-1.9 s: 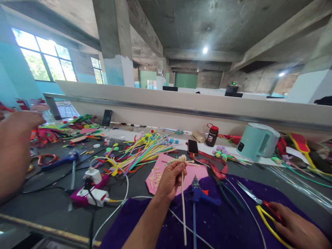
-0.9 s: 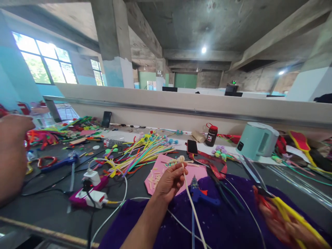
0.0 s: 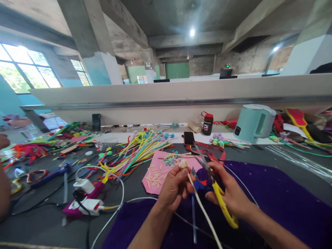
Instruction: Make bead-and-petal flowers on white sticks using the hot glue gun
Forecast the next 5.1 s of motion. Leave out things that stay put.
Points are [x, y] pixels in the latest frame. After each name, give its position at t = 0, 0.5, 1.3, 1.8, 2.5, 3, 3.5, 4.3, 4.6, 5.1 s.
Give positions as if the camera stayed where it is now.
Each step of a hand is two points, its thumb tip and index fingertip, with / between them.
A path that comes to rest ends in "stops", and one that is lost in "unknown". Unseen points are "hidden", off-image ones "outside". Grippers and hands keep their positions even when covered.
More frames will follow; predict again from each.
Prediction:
scissors with red and yellow handles: [213, 181] [209, 192] [208, 191] [208, 190] [208, 190] [216, 182] [208, 192] [208, 190] stops
white stick with cream flower bud: [200, 203] [204, 198] [203, 198] [204, 202] [202, 203] [200, 205] [202, 205] [204, 203] stops
left hand: [187, 169]/[190, 171] [196, 180]/[199, 181] [195, 178]/[198, 183] [193, 179]/[197, 184] [191, 179]/[195, 184] [190, 178]/[192, 180] stops
right hand: [210, 192]/[207, 167] [208, 204]/[203, 177] [206, 204]/[203, 176] [206, 203]/[202, 176] [206, 202]/[203, 176] [212, 194]/[208, 171] [207, 203]/[203, 180] [207, 200]/[204, 177] [207, 199]/[205, 177] [209, 196]/[205, 176]

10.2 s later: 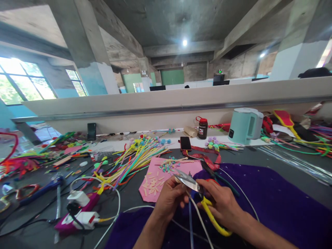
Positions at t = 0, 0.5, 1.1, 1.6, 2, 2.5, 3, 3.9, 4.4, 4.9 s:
scissors with red and yellow handles: [202, 194] [202, 194] [210, 185] [206, 187] [207, 184] [203, 192] stops
white stick with cream flower bud: [198, 211] [197, 211] [203, 216] [204, 218] [206, 216] [202, 208] [200, 209] stops
left hand: [187, 185]/[188, 186] [187, 186]/[187, 186] [194, 185]/[193, 189] [196, 186]/[197, 186] [194, 185]/[195, 186] [188, 181]/[188, 182] [189, 182]/[190, 185] [188, 182]/[188, 184] stops
right hand: [201, 205]/[198, 183] [202, 204]/[198, 183] [201, 202]/[199, 180] [197, 201]/[196, 186] [199, 197]/[197, 183] [206, 200]/[198, 181] [210, 202]/[198, 179] [212, 202]/[199, 180] stops

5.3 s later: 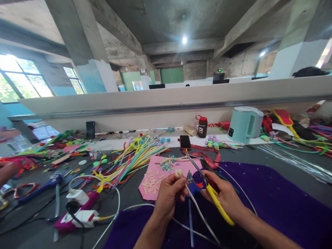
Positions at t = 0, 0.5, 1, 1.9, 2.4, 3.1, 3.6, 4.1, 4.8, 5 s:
scissors with red and yellow handles: [207, 185] [202, 190] [202, 190] [202, 189] [203, 189] [202, 192] [200, 184] [203, 192] stops
right hand: [204, 192]/[201, 175] [203, 197]/[199, 178] [204, 197]/[198, 178] [209, 196]/[199, 178] [207, 195]/[200, 179] [194, 209]/[191, 189] [195, 199]/[193, 198] [199, 201]/[196, 181] [201, 199]/[197, 180] [203, 199]/[197, 180]

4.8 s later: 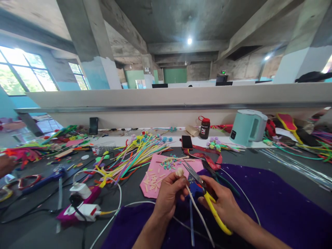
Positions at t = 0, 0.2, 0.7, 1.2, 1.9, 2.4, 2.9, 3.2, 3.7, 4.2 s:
scissors with red and yellow handles: [205, 191] [203, 192] [202, 192] [207, 189] [208, 189] [233, 180] [251, 185] [261, 188] stops
white stick with cream flower bud: [196, 207] [197, 207] [198, 206] [196, 207] [187, 208] [184, 209] [188, 218] [193, 216] [206, 215] [209, 216]
left hand: [187, 178]/[186, 181] [188, 179]/[186, 182] [188, 179]/[185, 181] [187, 179]/[185, 177] [181, 178]/[180, 183] [177, 183]/[181, 180] [188, 188]/[187, 190] [189, 185]/[185, 187] [190, 185]/[191, 185] [190, 184]/[191, 184]
right hand: [203, 199]/[200, 179] [205, 199]/[199, 180] [207, 199]/[200, 179] [202, 197]/[200, 178] [203, 198]/[200, 179] [229, 186]/[227, 169] unknown

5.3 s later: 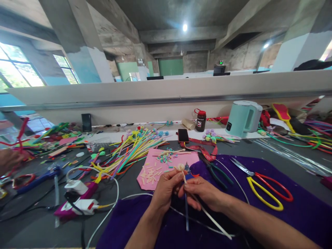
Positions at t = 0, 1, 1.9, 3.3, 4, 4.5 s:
white stick with cream flower bud: [201, 205] [194, 200] [196, 194] [197, 196] [193, 194] [192, 194]
left hand: [183, 174]/[187, 175] [181, 173]/[180, 177] [181, 172]/[184, 170] [181, 173]/[184, 174] [180, 173]/[179, 177] [180, 173]/[178, 181]

